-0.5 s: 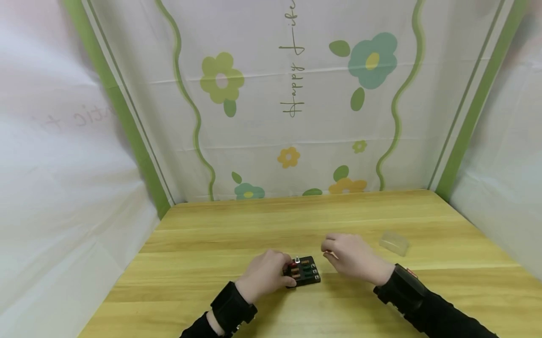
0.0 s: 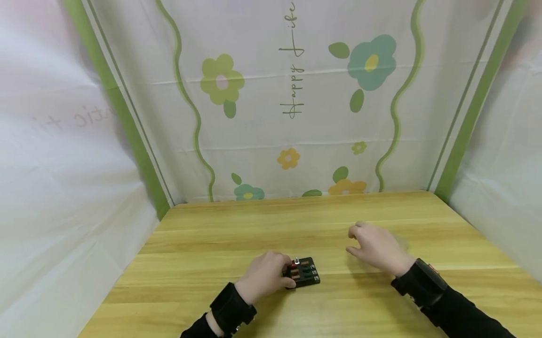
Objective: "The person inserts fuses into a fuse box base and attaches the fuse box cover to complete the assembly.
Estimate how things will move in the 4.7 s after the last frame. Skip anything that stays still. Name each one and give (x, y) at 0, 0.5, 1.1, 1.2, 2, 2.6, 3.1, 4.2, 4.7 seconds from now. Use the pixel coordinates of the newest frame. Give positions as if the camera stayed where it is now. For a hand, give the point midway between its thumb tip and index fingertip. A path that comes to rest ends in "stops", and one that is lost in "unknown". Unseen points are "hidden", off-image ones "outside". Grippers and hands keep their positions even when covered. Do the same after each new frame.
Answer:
clear plastic fuse box cover: (397, 242) (395, 243) (393, 243) (393, 243) (391, 241) (378, 237) (360, 237) (326, 251) (318, 255)
right hand: (350, 247) (381, 238) (402, 248) (404, 249) (400, 243) (381, 238) (364, 237) (329, 253) (321, 258)

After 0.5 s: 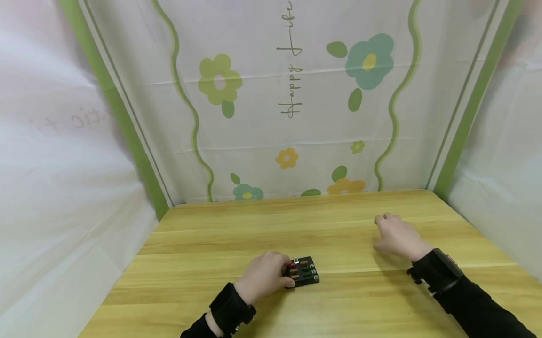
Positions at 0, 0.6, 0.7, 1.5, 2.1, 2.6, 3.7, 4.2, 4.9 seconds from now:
clear plastic fuse box cover: (393, 242) (391, 242) (391, 242) (389, 240) (376, 236) (358, 236) (325, 250) (316, 255) (309, 259)
right hand: (379, 237) (401, 247) (402, 247) (399, 242) (380, 237) (363, 237) (328, 252) (320, 258) (314, 261)

